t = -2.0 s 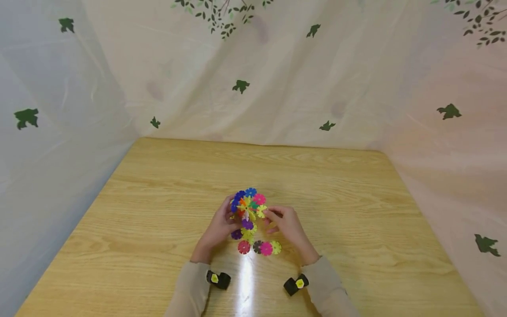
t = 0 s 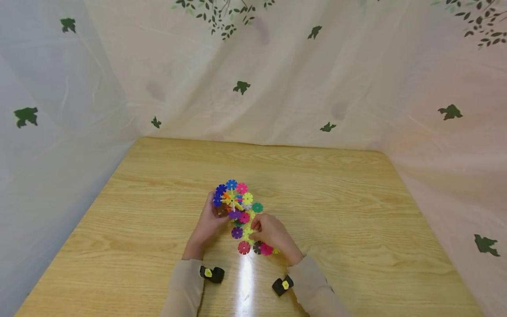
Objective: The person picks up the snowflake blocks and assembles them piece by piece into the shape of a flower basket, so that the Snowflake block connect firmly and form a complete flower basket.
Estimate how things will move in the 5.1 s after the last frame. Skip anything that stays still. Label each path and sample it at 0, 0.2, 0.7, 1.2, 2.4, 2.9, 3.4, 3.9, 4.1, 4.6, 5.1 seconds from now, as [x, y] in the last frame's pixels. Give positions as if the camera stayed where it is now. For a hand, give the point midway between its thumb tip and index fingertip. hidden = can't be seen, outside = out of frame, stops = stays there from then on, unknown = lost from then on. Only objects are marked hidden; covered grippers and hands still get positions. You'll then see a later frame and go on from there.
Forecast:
multicolored snowflake block basket: [232, 201] [232, 201] [236, 204] [238, 205] [243, 206] [245, 206] [248, 211] [259, 201] [259, 200] [254, 203] [251, 205]
yellow snowflake block: [248, 230] [249, 229] [252, 215] [251, 216] [252, 215] [257, 212] [263, 212] [271, 205] [272, 204] [268, 207] [264, 209]
left hand: [229, 203] [229, 203] [233, 207] [233, 208] [237, 208] [240, 209] [246, 214] [240, 205] stops
right hand: [252, 233] [253, 230] [257, 216] [256, 218] [256, 217] [263, 210] [269, 208] [277, 204] [277, 204] [273, 205] [268, 208]

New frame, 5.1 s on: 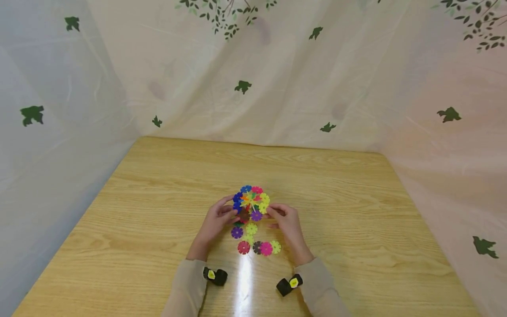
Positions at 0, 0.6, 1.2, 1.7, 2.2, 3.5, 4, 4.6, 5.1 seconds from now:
multicolored snowflake block basket: [251, 203] [251, 204] [253, 205] [252, 206] [251, 205] [247, 207] [246, 211] [246, 215] [246, 216]
right hand: [268, 206] [268, 206] [266, 205] [263, 207] [263, 208] [259, 210] [256, 212] stops

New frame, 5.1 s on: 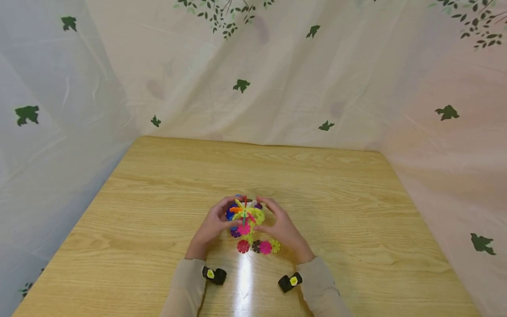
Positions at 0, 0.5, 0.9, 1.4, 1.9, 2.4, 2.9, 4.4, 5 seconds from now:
multicolored snowflake block basket: [246, 216] [246, 216] [242, 215] [226, 205] [223, 205] [238, 213] [243, 217] [249, 220] [254, 224]
left hand: [244, 210] [247, 210] [247, 211] [230, 202] [227, 201] [242, 208] [249, 212] [256, 216] [257, 219]
right hand: [255, 212] [255, 213] [251, 214] [258, 206] [257, 208] [263, 194] [264, 198] stops

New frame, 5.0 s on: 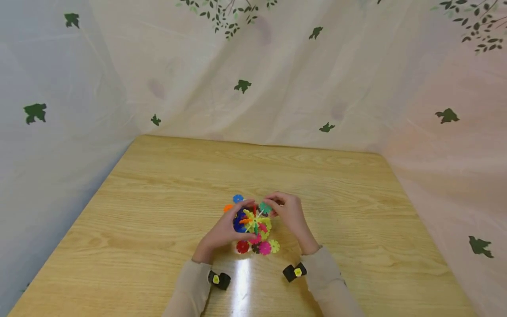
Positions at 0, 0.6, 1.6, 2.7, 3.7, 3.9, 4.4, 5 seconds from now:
multicolored snowflake block basket: [253, 223] [256, 230] [224, 211] [243, 223] [244, 226] [244, 226] [246, 226] [252, 224]
green snowflake block: [265, 208] [261, 212] [221, 192] [246, 203] [248, 207] stops
pink snowflake block: [265, 248] [265, 248] [265, 248] [259, 207] [260, 213] [261, 215] [262, 215] [263, 207]
left hand: [257, 218] [259, 226] [226, 206] [248, 215] [248, 219] [249, 219] [251, 219] [253, 219]
right hand: [265, 200] [258, 204] [266, 245] [259, 203] [261, 209] [262, 211] [262, 211] [263, 202]

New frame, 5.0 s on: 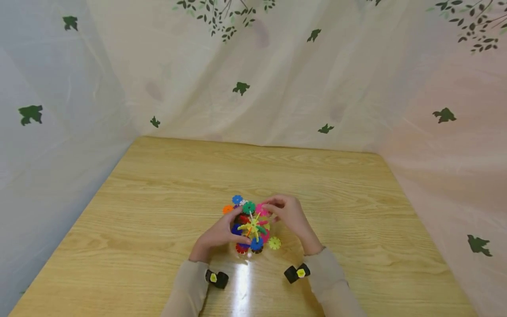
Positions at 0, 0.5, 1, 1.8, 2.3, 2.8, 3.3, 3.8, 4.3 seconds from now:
multicolored snowflake block basket: [252, 227] [251, 231] [240, 222] [242, 225] [244, 227] [246, 227] [250, 227] [248, 231] [223, 215]
green snowflake block: [250, 208] [244, 215] [231, 207] [232, 210] [235, 211] [238, 211] [237, 216] [234, 226] [205, 214]
pink snowflake block: [262, 210] [256, 212] [243, 203] [244, 205] [248, 208] [250, 207] [247, 207] [242, 215] [212, 202]
yellow snowflake block: [274, 243] [274, 243] [273, 241] [259, 212] [259, 213] [260, 213] [259, 210] [254, 212] [224, 197]
left hand: [253, 222] [255, 227] [244, 220] [246, 222] [249, 224] [250, 224] [250, 224] [250, 227] [223, 213]
right hand: [263, 204] [256, 206] [274, 239] [263, 209] [263, 212] [263, 209] [263, 203] [257, 204] [256, 227]

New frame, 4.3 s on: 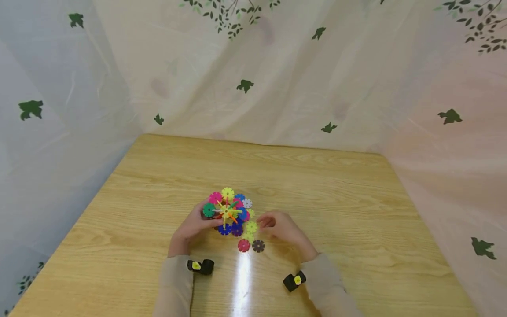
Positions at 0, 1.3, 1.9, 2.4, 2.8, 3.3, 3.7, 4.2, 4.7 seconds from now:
multicolored snowflake block basket: [226, 212] [242, 217] [246, 221] [244, 221] [244, 220] [249, 216] [252, 221] [250, 220] [228, 206]
green snowflake block: [208, 210] [228, 213] [234, 214] [233, 210] [233, 211] [235, 210] [238, 220] [235, 223] [214, 212]
pink snowflake block: [215, 198] [236, 203] [242, 204] [243, 203] [243, 204] [243, 201] [242, 208] [238, 210] [214, 198]
yellow snowflake block: [227, 194] [248, 201] [254, 205] [253, 207] [254, 207] [255, 201] [253, 204] [249, 204] [223, 191]
yellow snowflake block: [251, 227] [260, 206] [262, 213] [258, 216] [259, 217] [264, 208] [264, 207] [259, 205] [235, 191]
dark blue snowflake block: [225, 229] [238, 233] [238, 237] [226, 246] stops
left hand: [226, 209] [244, 214] [246, 216] [245, 215] [247, 214] [249, 212] [251, 217] [249, 218] [227, 206]
right hand: [258, 224] [263, 205] [263, 209] [261, 213] [262, 212] [266, 203] [266, 201] [262, 201] [254, 228]

